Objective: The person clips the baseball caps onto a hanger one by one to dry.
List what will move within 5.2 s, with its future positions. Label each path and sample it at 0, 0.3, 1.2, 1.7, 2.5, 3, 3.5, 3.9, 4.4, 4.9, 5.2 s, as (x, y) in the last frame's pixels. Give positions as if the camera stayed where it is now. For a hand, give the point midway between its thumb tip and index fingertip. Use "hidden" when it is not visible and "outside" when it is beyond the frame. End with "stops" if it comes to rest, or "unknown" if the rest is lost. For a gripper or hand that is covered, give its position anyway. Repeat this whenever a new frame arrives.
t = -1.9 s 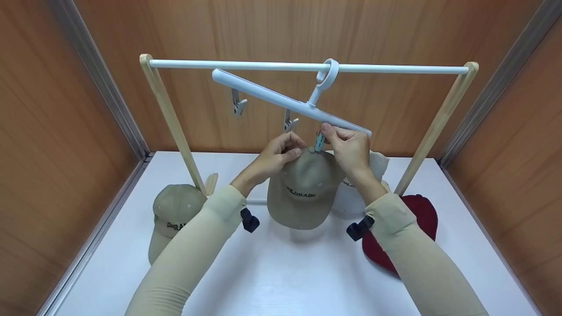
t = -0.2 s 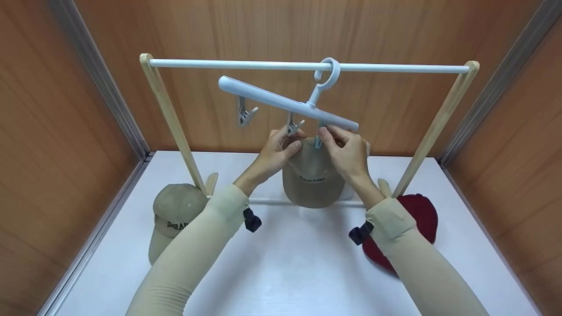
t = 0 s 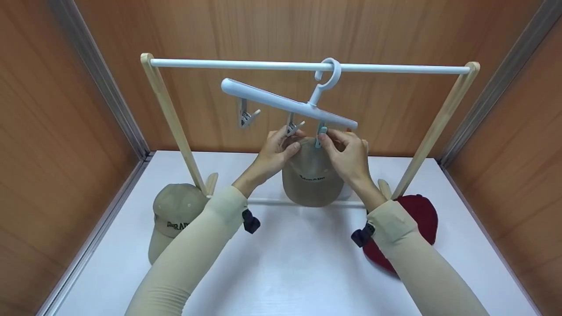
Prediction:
dark red baseball cap: (407, 228) (407, 228) (407, 228) (407, 228) (407, 228) (407, 228) (407, 228) (407, 228) (407, 228) (387, 234) (388, 234)
left hand: (298, 140) (289, 139) (282, 156) (280, 164) (286, 175) (296, 185) (312, 198) (323, 205) (329, 205) (333, 206) (334, 206)
right hand: (317, 133) (318, 137) (328, 141) (340, 147) (380, 165) (407, 179) (420, 188) (421, 195) (420, 197) stops

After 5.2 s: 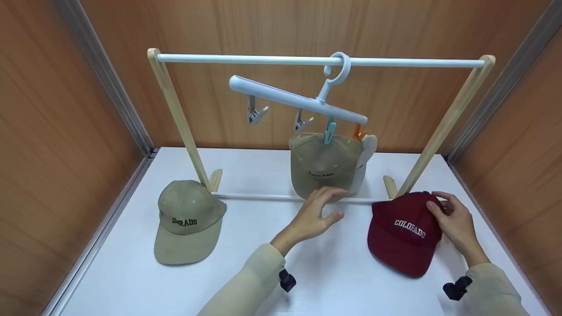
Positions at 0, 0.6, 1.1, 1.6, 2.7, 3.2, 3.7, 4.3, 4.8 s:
dark red baseball cap: (404, 233) (404, 231) (395, 228) (386, 225) (364, 227) (349, 225) (333, 225) (313, 218) (299, 208)
left hand: (342, 203) (346, 204) (348, 204) (354, 200) (350, 189) (340, 190) (327, 191) (308, 184) (297, 172)
right hand: (427, 198) (426, 195) (411, 192) (399, 190) (369, 191) (356, 190) (342, 192) (325, 188) (313, 178)

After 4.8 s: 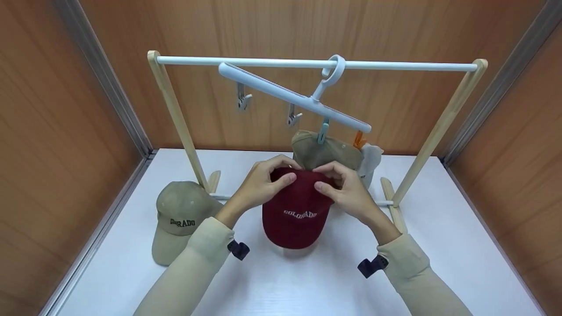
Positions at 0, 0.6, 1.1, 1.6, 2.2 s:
dark red baseball cap: (296, 208) (283, 198) (282, 188) (280, 182) (284, 179)
left hand: (294, 173) (285, 160) (282, 151) (283, 142) (281, 121)
right hand: (310, 179) (301, 166) (297, 155) (298, 146) (298, 140)

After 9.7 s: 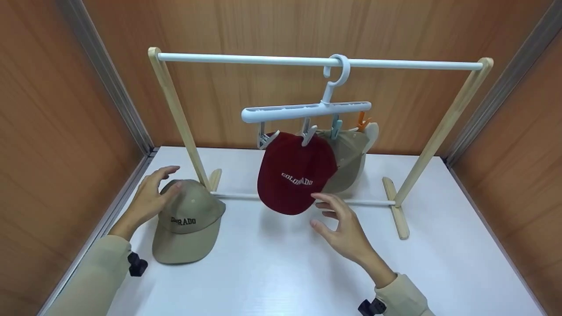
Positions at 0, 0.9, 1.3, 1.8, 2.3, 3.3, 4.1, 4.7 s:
khaki baseball cap: (188, 221) (189, 220) (189, 221) (193, 223) (201, 226) (211, 224) (219, 226) (226, 217)
left hand: (176, 176) (174, 181) (173, 183) (176, 185) (183, 187) (196, 184) (209, 183) (211, 179)
right hand: (307, 209) (294, 215) (290, 214) (282, 213) (274, 212) (247, 198) (233, 192) (234, 188)

